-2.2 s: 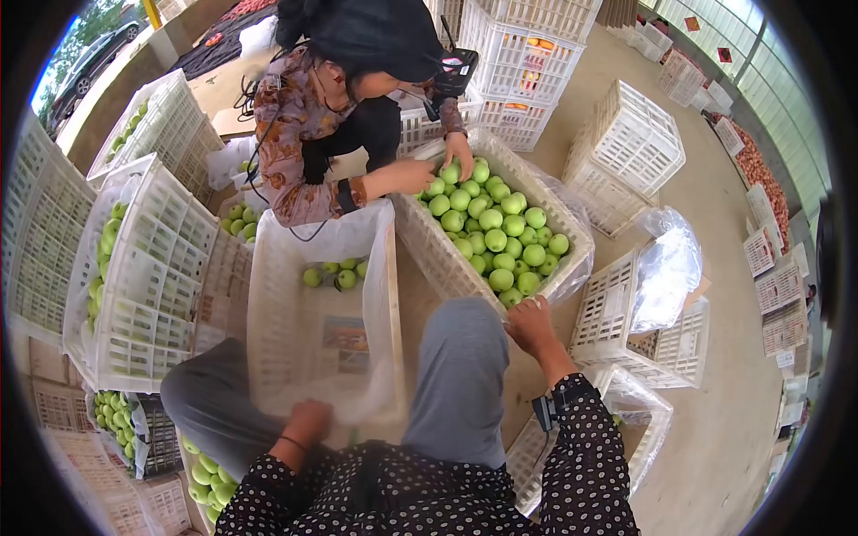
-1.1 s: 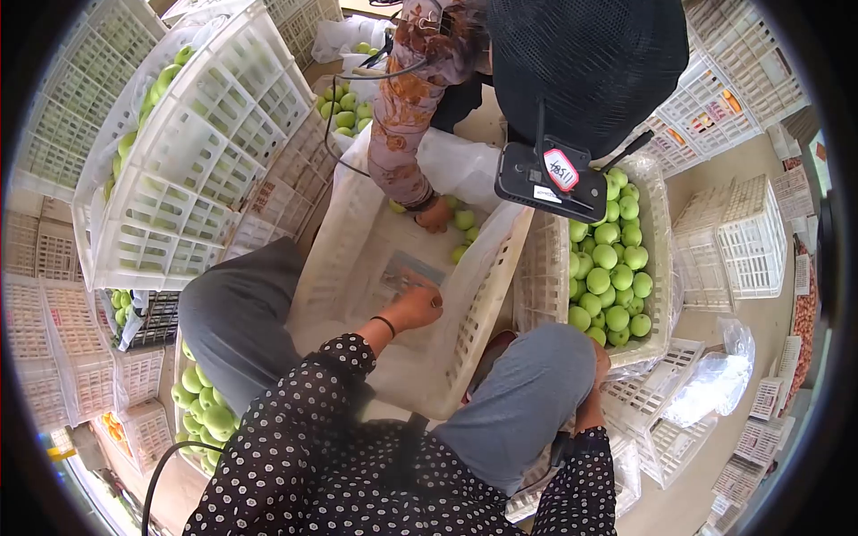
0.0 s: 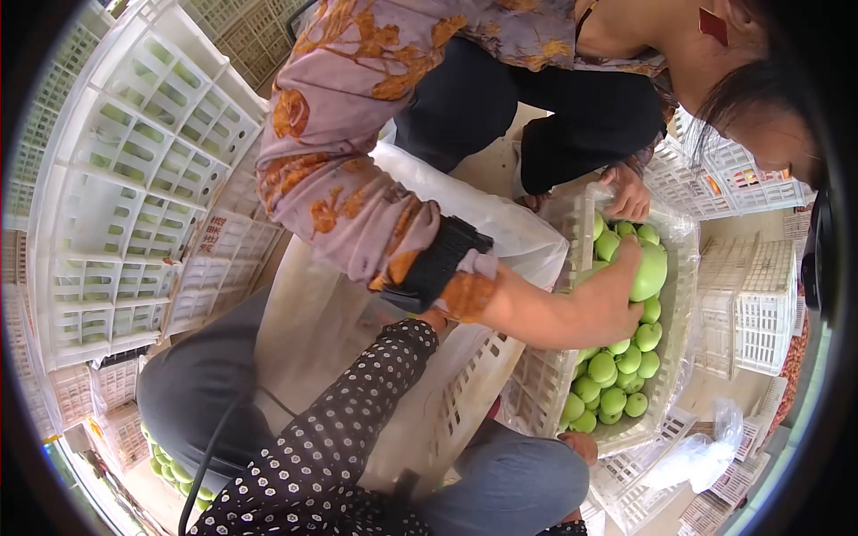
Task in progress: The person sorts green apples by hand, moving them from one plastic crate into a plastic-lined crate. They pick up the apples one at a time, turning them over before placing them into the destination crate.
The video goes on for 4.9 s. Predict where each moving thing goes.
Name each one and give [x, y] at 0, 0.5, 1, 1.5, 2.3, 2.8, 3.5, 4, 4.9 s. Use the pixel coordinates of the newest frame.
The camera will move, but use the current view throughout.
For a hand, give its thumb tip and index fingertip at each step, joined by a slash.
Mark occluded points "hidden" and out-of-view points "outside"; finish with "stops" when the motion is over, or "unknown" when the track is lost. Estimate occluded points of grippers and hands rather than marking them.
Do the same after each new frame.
handful of three green apples: [441, 294] [425, 295] [409, 295] [579, 462] [611, 392] stops
small green apple: hidden hidden hidden [558, 439] hidden hidden [431, 319] [427, 323] hidden
left hand: [555, 299]/[593, 287] [583, 340]/[587, 328] [383, 273]/[410, 264] [580, 474]/[585, 423] [641, 395]/[634, 370] [613, 461]/[603, 458] [432, 338]/[438, 316] [439, 326]/[430, 315] [343, 416]/[328, 378]
right hand: [563, 438]/[561, 440] [564, 438]/[561, 439] [567, 438]/[567, 442] [572, 440]/[572, 447] [567, 444]/[571, 448] [569, 447]/[569, 444] [559, 443]/[555, 442] [563, 441]/[561, 441] [581, 434]/[577, 427]

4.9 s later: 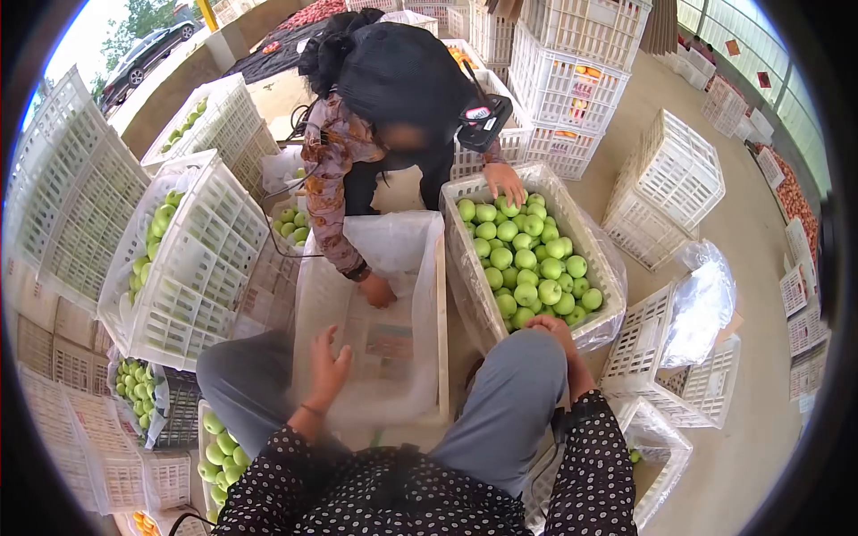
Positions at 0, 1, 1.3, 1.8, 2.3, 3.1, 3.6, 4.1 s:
empty white crate with liner: [373, 319] [385, 326] [380, 319] [379, 316] [368, 295] hidden [698, 508] [697, 503]
left hand: [349, 353]/[333, 327] [305, 356]/[305, 350] [285, 368]/[290, 355] [265, 379]/[268, 362] [236, 382]/[233, 358] unknown
right hand: [535, 324]/[530, 323] [450, 351]/[458, 343] [457, 356]/[469, 347] [469, 383]/[482, 366] [495, 389]/[500, 360] [748, 479]/[749, 472] unknown

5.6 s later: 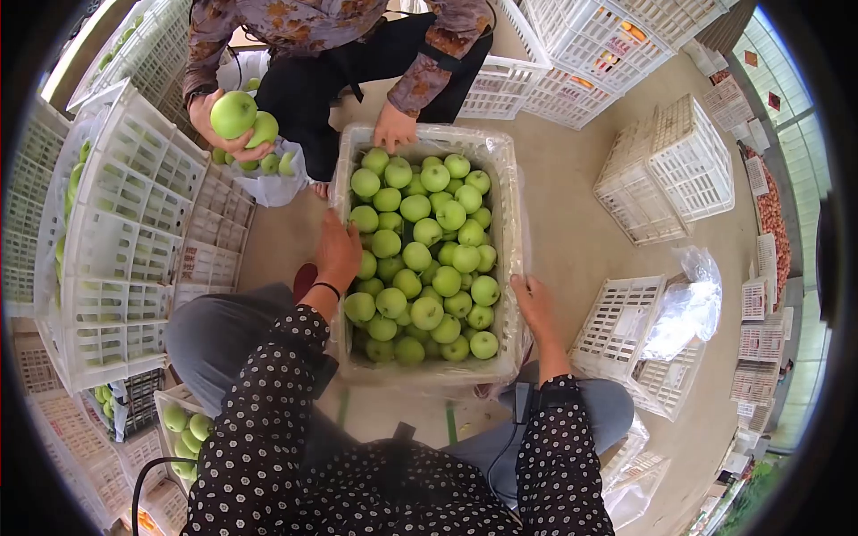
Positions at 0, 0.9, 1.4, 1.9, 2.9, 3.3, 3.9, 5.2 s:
green apple: [426, 312] [426, 312] [426, 312] [414, 316] [385, 347] [376, 356] [402, 353] [412, 353]
left hand: [353, 222]/[336, 212] [343, 224]/[329, 222] [336, 231]/[322, 218] [367, 351]/[374, 329] [346, 369]/[349, 365] [340, 356]/[343, 348] [376, 368]/[376, 344] [386, 358]/[391, 341]
right hand: [513, 284]/[524, 282] [499, 282]/[504, 278] [498, 277]/[509, 270] [415, 329]/[416, 297] [384, 368]/[381, 331] [380, 371]/[375, 342] [416, 355]/[400, 332] [426, 358]/[415, 336]

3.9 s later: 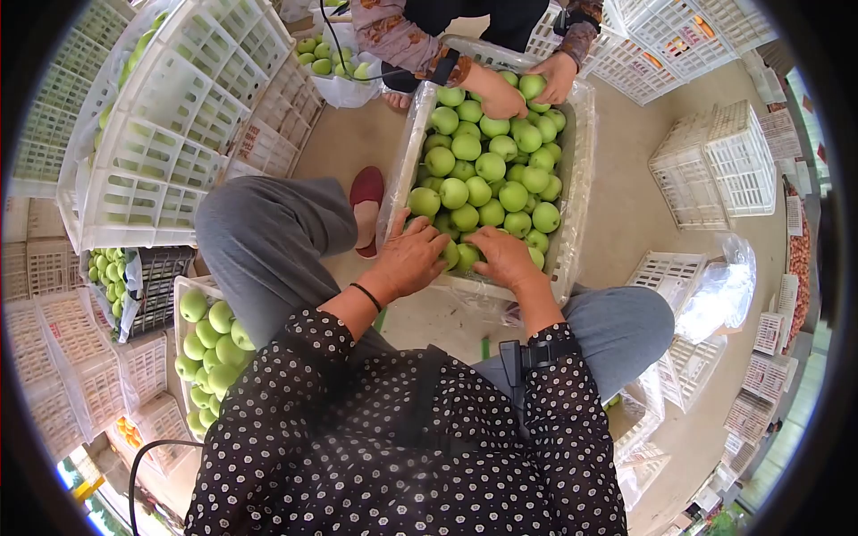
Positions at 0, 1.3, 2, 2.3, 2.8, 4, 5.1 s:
green apple: [465, 257] [474, 260] [446, 256] stops
green apple: [453, 193] [453, 193] [453, 193] [474, 214] [477, 235] hidden [472, 231]
left hand: [440, 265]/[445, 239] [449, 259]/[457, 242] [442, 280]/[447, 248] [436, 266]/[440, 236] [436, 239]/[455, 212] [230, 382]/[202, 365] [412, 245]/[419, 229]
right hand: [479, 262]/[468, 235] [486, 270]/[480, 244] [455, 212]/[452, 180] [470, 232]/[469, 194] [479, 251]/[477, 217] [477, 191]/[474, 166] [472, 253]/[480, 211]

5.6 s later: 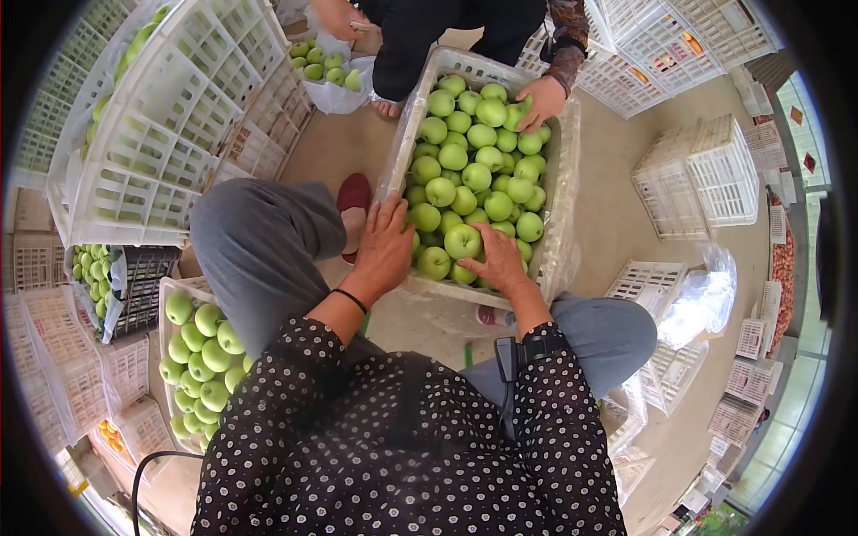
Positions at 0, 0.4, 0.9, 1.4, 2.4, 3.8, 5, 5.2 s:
green apple: [463, 243] [463, 241] [464, 242] [427, 218] [455, 183] stops
green apple: hidden hidden hidden hidden hidden [447, 210] [476, 212] [497, 209]
left hand: [405, 244]/[407, 228] [424, 268]/[430, 237] [423, 278]/[427, 249] [347, 244]/[354, 225] [381, 253]/[388, 237] [435, 222]/[429, 190] [462, 193]/[454, 170] [485, 188]/[475, 162]
right hand: [459, 263]/[473, 225] [466, 262]/[474, 218] [469, 258]/[478, 219] [423, 234]/[419, 217] [442, 274]/[426, 242] [441, 227]/[446, 200] [474, 195]/[478, 184] [507, 190]/[497, 183]

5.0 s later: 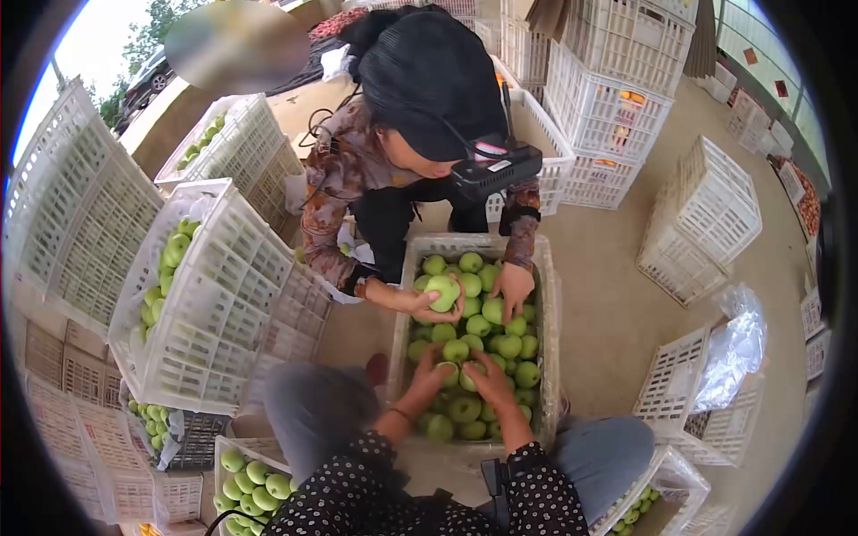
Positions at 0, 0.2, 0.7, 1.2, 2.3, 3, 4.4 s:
green apple: [471, 377] [489, 370] [516, 350] [517, 366] [474, 393] [410, 418] [412, 397]
left hand: [451, 367]/[444, 346] [467, 359]/[460, 335] [488, 381]/[471, 339] [456, 386]/[461, 361] [419, 427]/[427, 415] [412, 431]/[412, 404] [420, 415]/[417, 411]
right hand: [463, 365]/[470, 351] [491, 353]/[487, 345] [510, 353]/[529, 331] [512, 370]/[529, 349] [467, 412]/[479, 376] [409, 437]/[414, 402] [449, 378]/[458, 347]

